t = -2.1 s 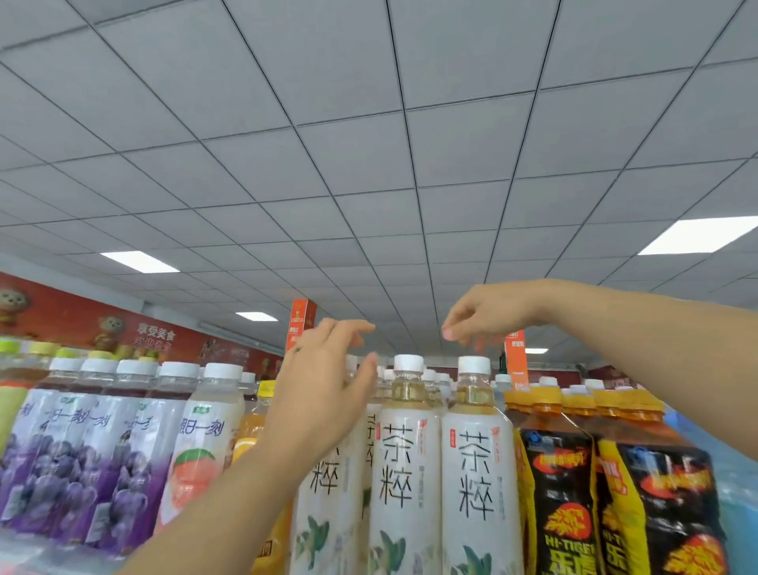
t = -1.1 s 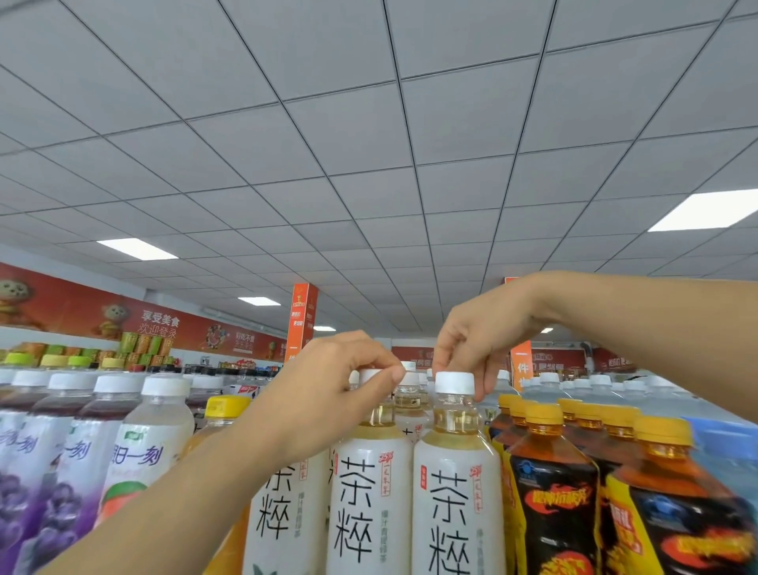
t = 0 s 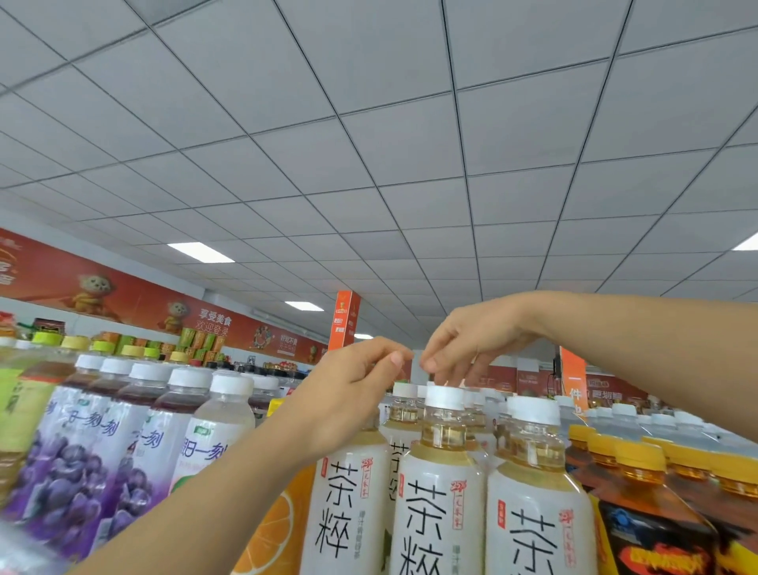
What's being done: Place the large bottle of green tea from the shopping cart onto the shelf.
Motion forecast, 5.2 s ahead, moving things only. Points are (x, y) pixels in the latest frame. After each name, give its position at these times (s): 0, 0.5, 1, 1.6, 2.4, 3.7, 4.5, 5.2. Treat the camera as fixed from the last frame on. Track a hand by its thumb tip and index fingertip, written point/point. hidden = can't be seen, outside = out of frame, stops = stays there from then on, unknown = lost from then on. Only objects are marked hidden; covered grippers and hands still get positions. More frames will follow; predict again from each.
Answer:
left hand: (401, 350)/(421, 353) (384, 366)/(385, 379) (386, 367)/(384, 384) (380, 367)/(378, 386) (378, 368)/(377, 384) (449, 371)/(417, 415) (433, 377)/(435, 370) (384, 563)/(338, 430)
right hand: (427, 370)/(421, 372) (384, 405)/(379, 402) (375, 362)/(378, 367) (410, 399)/(403, 403) (455, 399)/(456, 404) (518, 407)/(522, 409) (471, 343)/(489, 367) outside/(528, 445)

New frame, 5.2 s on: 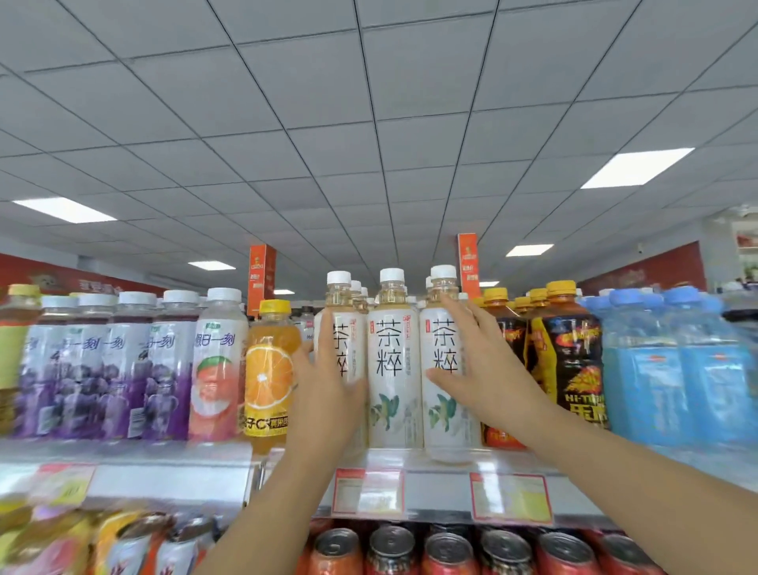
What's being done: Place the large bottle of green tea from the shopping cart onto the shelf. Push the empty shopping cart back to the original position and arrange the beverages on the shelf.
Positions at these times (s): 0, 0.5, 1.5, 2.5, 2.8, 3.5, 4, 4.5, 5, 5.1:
left hand: (363, 371)/(326, 300) (366, 391)/(315, 320) (368, 537)/(364, 486) unknown
right hand: (424, 367)/(439, 285) (428, 409)/(471, 313) (394, 556)/(391, 486) unknown

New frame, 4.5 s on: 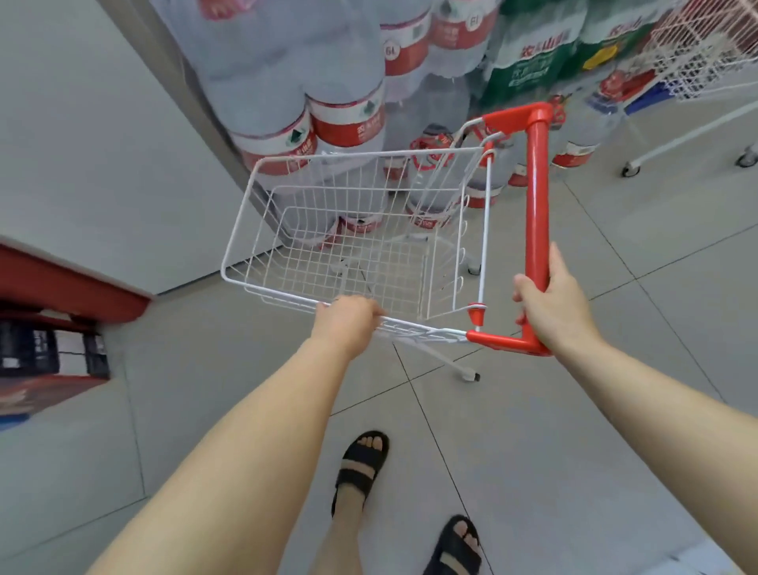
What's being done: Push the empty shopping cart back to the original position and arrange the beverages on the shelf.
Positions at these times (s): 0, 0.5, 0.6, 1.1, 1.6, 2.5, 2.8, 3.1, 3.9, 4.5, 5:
white wire shopping cart with red handle: (385, 237) (150, 326) (103, 328) outside outside outside hidden hidden hidden hidden hidden
left hand: (371, 313)/(380, 315) (216, 371)/(232, 369) (191, 364)/(203, 363) (98, 357)/(113, 355) (64, 347)/(82, 342) (529, 191)/(564, 184) unknown
right hand: (521, 274)/(549, 233) (322, 275)/(327, 225) (281, 269)/(286, 220) (174, 276)/(183, 228) (125, 246)/(131, 198) (520, 223)/(493, 218) outside unknown

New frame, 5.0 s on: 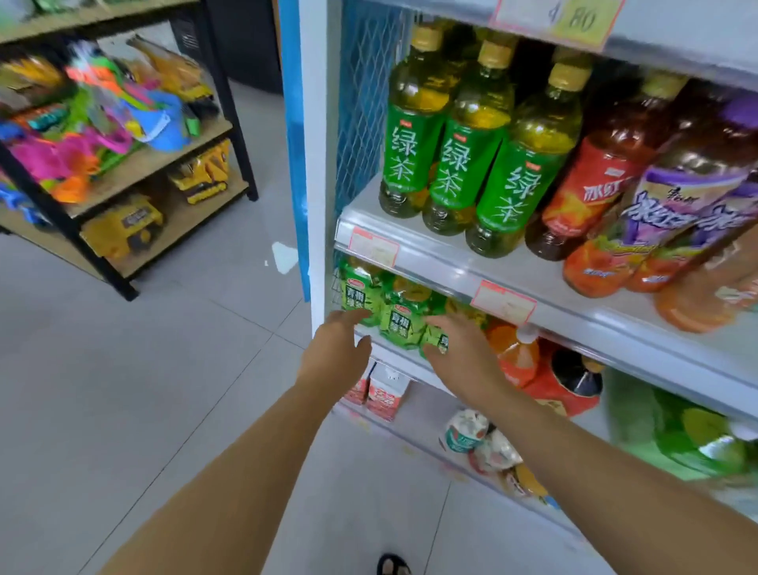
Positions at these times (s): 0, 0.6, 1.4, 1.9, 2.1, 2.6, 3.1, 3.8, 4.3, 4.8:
left hand: (365, 329)/(369, 305) (349, 329)/(337, 292) (350, 334)/(340, 294) (356, 328)/(344, 290) (356, 329)/(351, 291) (358, 332)/(351, 292) (364, 333)/(357, 293) (393, 317)/(412, 289) (392, 288)/(406, 273) (420, 196)/(388, 122)
right hand: (424, 343)/(421, 316) (357, 288)/(365, 247) (340, 296)/(343, 254) (382, 303)/(396, 263) (377, 312)/(392, 270) (394, 325)/(398, 283) (437, 337)/(450, 292) (443, 340)/(448, 299) (442, 307)/(449, 295) (479, 226)/(537, 186)

